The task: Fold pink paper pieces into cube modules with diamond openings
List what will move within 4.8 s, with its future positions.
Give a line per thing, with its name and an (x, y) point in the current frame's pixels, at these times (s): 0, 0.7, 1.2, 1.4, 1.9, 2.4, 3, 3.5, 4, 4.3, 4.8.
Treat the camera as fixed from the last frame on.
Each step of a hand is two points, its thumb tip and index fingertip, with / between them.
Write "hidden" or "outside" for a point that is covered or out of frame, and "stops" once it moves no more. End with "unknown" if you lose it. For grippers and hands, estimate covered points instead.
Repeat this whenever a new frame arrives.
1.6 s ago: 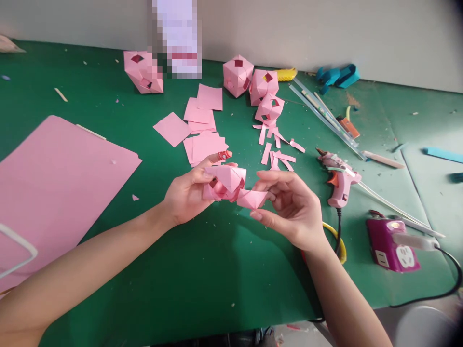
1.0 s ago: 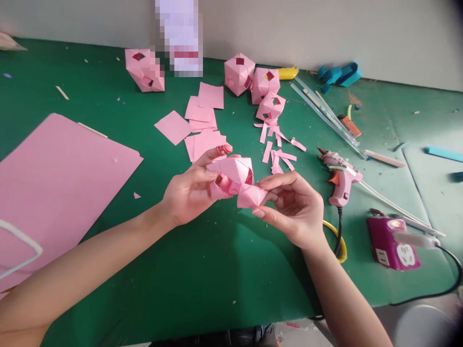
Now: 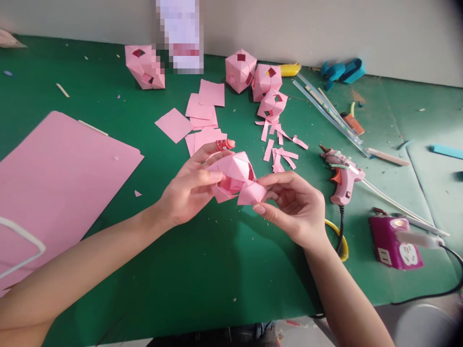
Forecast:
pink paper cube with diamond openings: (234, 178) (246, 184) (250, 188) (253, 191) (249, 193) (245, 189) (249, 187) (247, 184) (248, 184) (245, 186) (253, 176)
left hand: (224, 173)/(229, 148) (235, 186)/(244, 158) (240, 189)/(248, 160) (242, 197)/(251, 167) (243, 191)/(248, 171) (241, 182)/(251, 161) (247, 203)/(255, 157) (233, 168)/(242, 151) (254, 201)/(237, 154) (257, 195)/(251, 173) (257, 207)/(247, 151)
right hand: (251, 210)/(260, 184) (261, 197)/(269, 174) (270, 192)/(272, 177) (272, 189)/(275, 176) (264, 197)/(267, 182) (259, 193)/(264, 175) (262, 183)/(267, 175) (263, 184)/(264, 179) (258, 187)/(261, 176) (254, 187)/(249, 166) (265, 176)/(259, 164)

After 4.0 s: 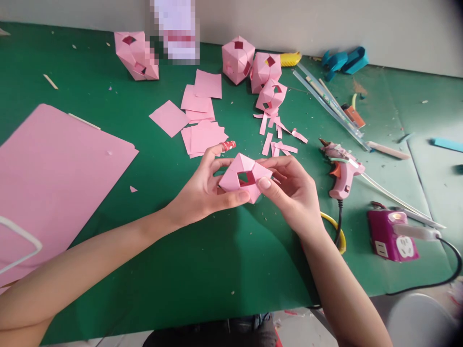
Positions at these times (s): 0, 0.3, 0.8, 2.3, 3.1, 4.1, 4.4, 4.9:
pink paper cube with diamond openings: (245, 178) (242, 180) (250, 170) (243, 173) (240, 180) (236, 201) stops
left hand: (251, 196)/(234, 147) (254, 189)/(249, 167) (255, 201)/(244, 144) (239, 199)/(249, 154) (246, 211)/(251, 176) (236, 228)/(269, 173) (236, 224)/(272, 188) (239, 228)/(255, 207)
right hand: (255, 181)/(259, 170) (252, 181)/(247, 160) (263, 170)/(257, 157) (255, 190)/(261, 160) (253, 200)/(260, 176) (253, 224)/(252, 211) (248, 229)/(248, 216) (243, 234)/(243, 219)

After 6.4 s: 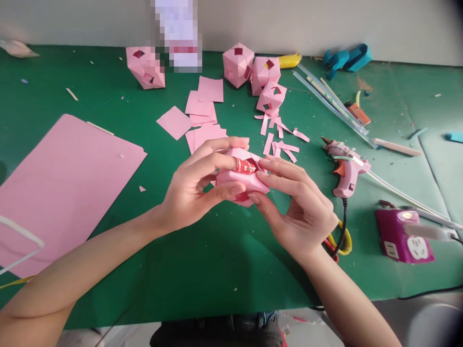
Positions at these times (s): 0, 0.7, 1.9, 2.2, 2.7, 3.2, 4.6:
pink paper cube with diamond openings: (241, 177) (244, 194) (239, 199) (237, 201) (238, 200) (241, 180) (242, 161)
left hand: (246, 193)/(244, 177) (242, 221)/(244, 212) (238, 225)/(243, 220) (236, 226)/(244, 226) (239, 222)/(242, 222) (242, 194)/(241, 183) (245, 187)/(237, 186)
right hand: (250, 195)/(255, 181) (244, 226)/(246, 207) (241, 232)/(243, 220) (238, 235)/(245, 225) (244, 226)/(246, 223) (252, 205)/(253, 181) (256, 181)/(259, 157)

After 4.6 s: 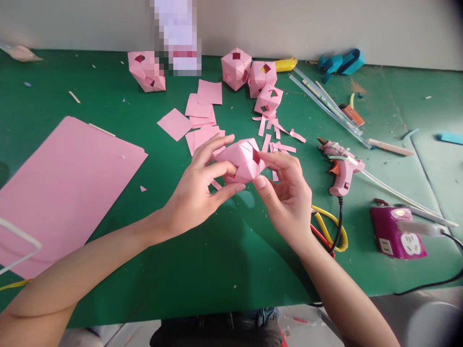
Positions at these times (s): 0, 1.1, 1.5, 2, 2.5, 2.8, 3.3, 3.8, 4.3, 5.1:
pink paper cube with diamond openings: (241, 161) (248, 191) (248, 189) (248, 188) (246, 188) (243, 188) (241, 186) (245, 172) (253, 182) (240, 175)
left hand: (244, 185)/(236, 185) (240, 204)/(255, 176) (244, 205)/(250, 184) (242, 197)/(256, 181) (242, 198)/(263, 173) (244, 195)/(264, 166) (233, 194)/(254, 155) (233, 173)/(237, 137) (256, 218)/(246, 149) (247, 208)/(236, 142)
right hand: (254, 179)/(256, 156) (243, 218)/(259, 165) (251, 210)/(263, 181) (251, 207)/(267, 182) (251, 206)/(266, 179) (249, 203)/(263, 177) (245, 195)/(249, 179) (268, 169)/(254, 148) (259, 179)/(256, 150) (252, 182)/(255, 146)

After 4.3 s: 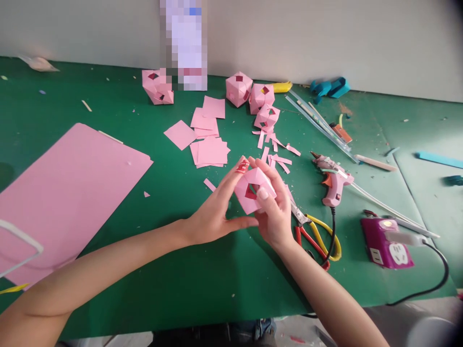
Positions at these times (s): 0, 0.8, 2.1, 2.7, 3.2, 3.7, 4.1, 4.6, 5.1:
pink paper cube with diamond openings: (254, 191) (242, 184) (242, 101) (245, 108) stops
stack of pink paper squares: (211, 151) (211, 151) (211, 151) (211, 151) (211, 151) (211, 151) (206, 149) (206, 150) (201, 156)
left hand: (256, 225)/(249, 161) (248, 215)/(240, 155) (240, 199)/(231, 153) (240, 193)/(236, 160) (240, 202)/(256, 196) (173, 165)/(174, 151) unknown
right hand: (260, 188)/(257, 162) (253, 191)/(256, 158) (251, 105)/(241, 82) (268, 177)/(241, 171) unknown

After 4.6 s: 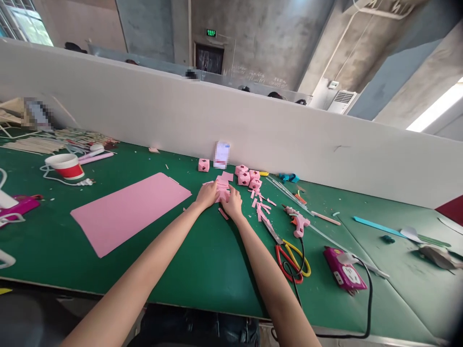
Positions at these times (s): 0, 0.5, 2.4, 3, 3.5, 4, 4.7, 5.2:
stack of pink paper squares: (221, 194) (217, 197) (217, 197) (208, 188) (211, 187) (213, 188) (212, 186) (208, 183)
small bunch of pink paper squares: (224, 184) (224, 184) (227, 189) (239, 182) (239, 171) (231, 190) (238, 188) (227, 194)
right hand: (224, 199)/(229, 186) (219, 199)/(226, 194) (221, 184)/(225, 182) (236, 175)/(235, 175) (234, 171)/(235, 171) (230, 193)/(234, 188) (235, 185)/(237, 184) (228, 188)/(232, 187)

